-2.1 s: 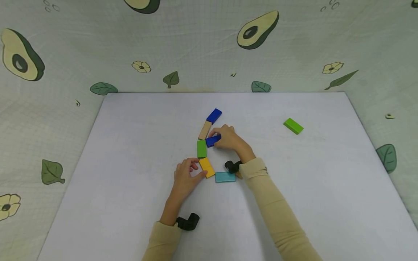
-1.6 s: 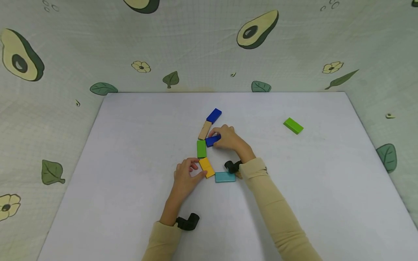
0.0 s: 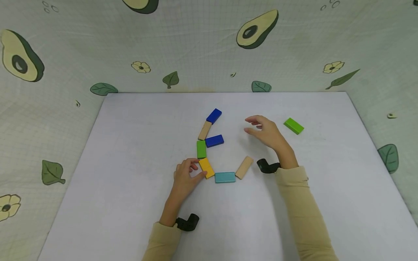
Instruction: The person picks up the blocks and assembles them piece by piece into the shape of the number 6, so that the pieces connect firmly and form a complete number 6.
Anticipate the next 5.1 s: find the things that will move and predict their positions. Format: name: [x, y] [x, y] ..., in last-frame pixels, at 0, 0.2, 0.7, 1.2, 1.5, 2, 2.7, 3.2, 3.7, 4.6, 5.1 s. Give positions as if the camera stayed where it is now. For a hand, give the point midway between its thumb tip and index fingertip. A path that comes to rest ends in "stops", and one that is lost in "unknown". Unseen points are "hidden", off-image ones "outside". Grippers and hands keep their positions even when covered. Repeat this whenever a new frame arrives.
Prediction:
green block: [294, 126] [294, 126] [294, 126] [294, 126] [294, 126] [294, 126] [294, 126] [294, 127] [296, 126] [287, 132] [270, 136]
right hand: [248, 125] [256, 124] [277, 123] [297, 121] [304, 124] [304, 126] [302, 129] [303, 130] [304, 130] [295, 136] [278, 141]

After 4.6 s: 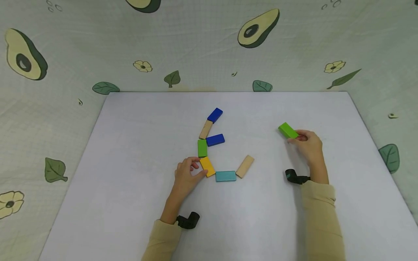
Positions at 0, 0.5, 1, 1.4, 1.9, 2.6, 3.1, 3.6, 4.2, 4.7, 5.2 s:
green block: [288, 131] [272, 135] [257, 139] [246, 141] [238, 144] [234, 144] stops
right hand: [296, 136] [279, 140] [264, 144] [253, 147] [245, 148] [241, 147] [242, 146] [242, 144] [241, 142] [250, 145] [252, 159]

